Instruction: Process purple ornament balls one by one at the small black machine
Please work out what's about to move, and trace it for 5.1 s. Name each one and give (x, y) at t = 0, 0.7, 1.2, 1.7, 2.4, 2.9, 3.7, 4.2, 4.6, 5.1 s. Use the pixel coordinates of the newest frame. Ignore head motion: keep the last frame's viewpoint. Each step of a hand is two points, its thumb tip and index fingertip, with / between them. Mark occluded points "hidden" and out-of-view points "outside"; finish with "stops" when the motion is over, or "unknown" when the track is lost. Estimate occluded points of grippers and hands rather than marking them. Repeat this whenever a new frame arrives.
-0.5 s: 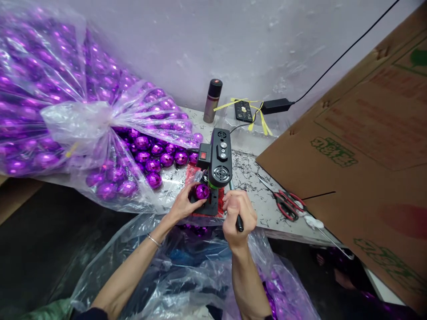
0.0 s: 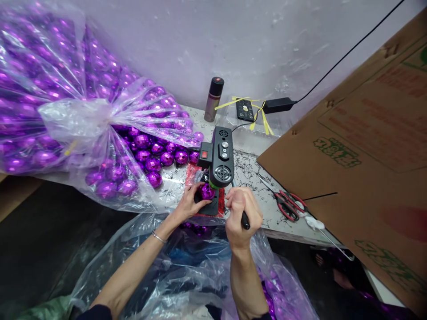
black machine lever handle: (245, 220) (242, 225) (231, 228) (228, 228) (227, 226) (235, 224) (244, 219) (242, 223) (240, 225) (229, 229)
purple ornament ball: (207, 192) (208, 193) (208, 192) (207, 192) (208, 195) (195, 251) hidden hidden hidden hidden
purple ornament ball: (155, 180) (155, 180) (155, 180) (155, 180) (155, 180) (155, 180) (204, 191) (205, 195) (208, 193) (208, 193)
left hand: (209, 200)/(204, 184) (212, 200)/(207, 185) (210, 201)/(205, 187) (210, 201)/(205, 188) (211, 200)/(206, 185) (177, 195)/(175, 183) (208, 196)/(203, 183) (207, 203)/(204, 186) (211, 200)/(207, 184) (210, 201)/(207, 185)
right hand: (237, 195)/(225, 208) (234, 200)/(224, 211) (227, 209)/(218, 215) (226, 212)/(217, 215) (226, 209)/(218, 216) (231, 203)/(221, 214) (236, 195)/(227, 209) (234, 199)/(224, 211) (232, 202)/(223, 213) (227, 211)/(217, 215)

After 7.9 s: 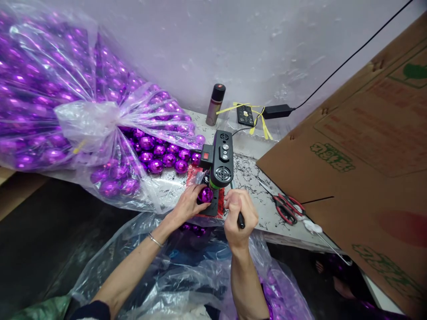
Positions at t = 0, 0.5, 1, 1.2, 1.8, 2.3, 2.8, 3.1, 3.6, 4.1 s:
black machine lever handle: (241, 220) (239, 222) (228, 227) (227, 227) (228, 225) (232, 223) (236, 222) (241, 216) (239, 221) (230, 226)
purple ornament ball: (206, 194) (208, 193) (207, 194) (207, 193) (207, 194) (199, 236) hidden hidden hidden hidden
purple ornament ball: (181, 166) (181, 166) (181, 166) (181, 166) (181, 166) (181, 166) (183, 171) (200, 195) (207, 194) (207, 192)
left hand: (208, 202)/(207, 187) (212, 203)/(208, 185) (211, 203)/(208, 185) (211, 203)/(208, 186) (213, 203)/(209, 184) (186, 182)/(183, 171) (188, 169)/(185, 164) (205, 202)/(198, 185) (209, 201)/(207, 185) (211, 201)/(206, 186)
right hand: (234, 198)/(224, 210) (233, 201)/(223, 211) (226, 211)/(216, 214) (225, 211)/(216, 214) (227, 209)/(218, 216) (230, 204)/(220, 214) (231, 200)/(222, 212) (234, 194)/(226, 208) (232, 198)/(224, 212) (228, 207)/(218, 214)

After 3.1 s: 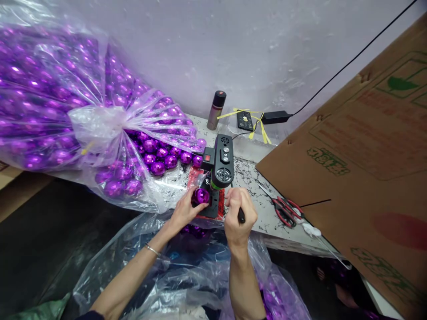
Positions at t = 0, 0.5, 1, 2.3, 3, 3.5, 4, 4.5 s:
black machine lever handle: (241, 215) (239, 219) (230, 225) (241, 218) (234, 222) (240, 217) (238, 220) (237, 223)
purple ornament ball: (171, 161) (171, 161) (171, 161) (171, 161) (162, 157) (192, 188) (206, 192) (209, 195)
left hand: (206, 203)/(199, 187) (209, 203)/(208, 187) (211, 203)/(207, 188) (211, 209)/(208, 191) (178, 160)/(170, 157) (195, 191)/(192, 181) (209, 202)/(205, 186) (212, 205)/(208, 187)
right hand: (234, 195)/(226, 207) (233, 198)/(225, 211) (228, 207)/(219, 214) (236, 196)/(226, 211) (231, 202)/(221, 214) (234, 196)/(225, 210) (233, 199)/(224, 210) (232, 201)/(223, 212)

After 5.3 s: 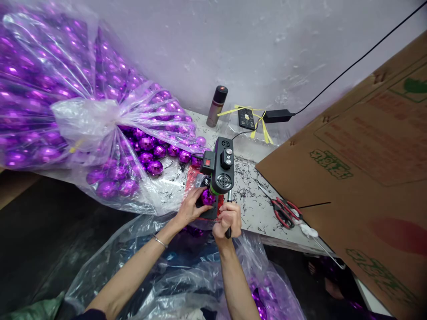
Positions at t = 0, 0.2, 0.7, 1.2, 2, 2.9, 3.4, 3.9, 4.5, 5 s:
black machine lever handle: (228, 232) (228, 231) (232, 230) (233, 229) (243, 225) (242, 228) (238, 230) (229, 232) (228, 231) (242, 224)
purple ornament ball: (208, 196) (208, 197) (207, 198) (196, 217) hidden hidden hidden hidden hidden hidden
purple ornament ball: (155, 168) (155, 168) (155, 168) (153, 169) (197, 193) (208, 195) (209, 197) stops
left hand: (211, 206)/(208, 188) (211, 206)/(208, 188) (211, 205)/(208, 187) (167, 179)/(164, 170) (199, 194)/(195, 185) (210, 202)/(205, 187) (210, 206)/(208, 188) stops
right hand: (228, 215)/(217, 218) (230, 216)/(217, 218) (232, 211)/(221, 219) (232, 210)/(221, 220) (237, 202)/(228, 216) (236, 205)/(225, 216) (233, 209)/(223, 219) (228, 215)/(217, 218) (228, 215)/(217, 218) (236, 206)/(226, 216)

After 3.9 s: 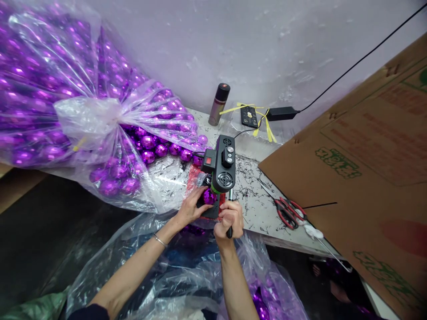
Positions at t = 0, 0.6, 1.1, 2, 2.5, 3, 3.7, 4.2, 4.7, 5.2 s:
black machine lever handle: (230, 232) (228, 230) (244, 224) (233, 229) (236, 229) (245, 224) (244, 226) (231, 230) stops
purple ornament ball: (209, 196) (209, 197) (208, 198) (189, 255) hidden hidden hidden hidden hidden hidden
purple ornament ball: (185, 155) (185, 155) (185, 155) (186, 157) (185, 192) (202, 195) (209, 194) stops
left hand: (211, 205)/(208, 187) (211, 205)/(209, 187) (210, 206)/(208, 189) (191, 163)/(186, 150) (179, 184)/(191, 189) (206, 201)/(199, 186) (212, 202)/(208, 186) stops
right hand: (229, 214)/(218, 217) (229, 215)/(218, 218) (237, 205)/(227, 216) (231, 209)/(221, 221) (233, 208)/(222, 218) (239, 200)/(228, 213) (238, 202)/(227, 214) (230, 211)/(220, 217) (229, 214)/(218, 217) (228, 214)/(218, 218)

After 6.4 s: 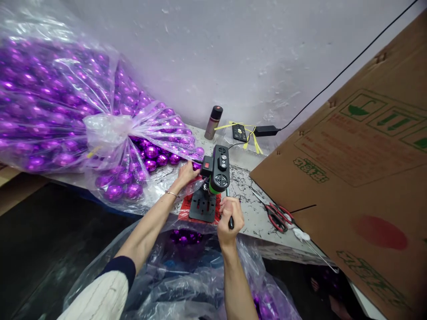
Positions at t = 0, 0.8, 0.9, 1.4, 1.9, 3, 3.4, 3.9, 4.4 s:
purple ornament ball: (196, 166) (204, 197) (205, 197) (206, 198) (208, 198) (208, 199) (207, 201) (196, 232) (196, 232)
left hand: (200, 170)/(196, 164) (206, 205)/(201, 191) (207, 205)/(203, 191) (208, 209)/(205, 193) (209, 209)/(205, 193) (208, 209)/(206, 193) (208, 207)/(206, 192) (184, 177)/(182, 168) (184, 168)/(178, 160)
right hand: (229, 204)/(220, 214) (233, 198)/(225, 211) (233, 199)/(225, 211) (232, 201)/(222, 211) (230, 205)/(220, 214) (225, 214)/(215, 218) (228, 209)/(218, 216) (230, 205)/(220, 213) (229, 204)/(220, 215)

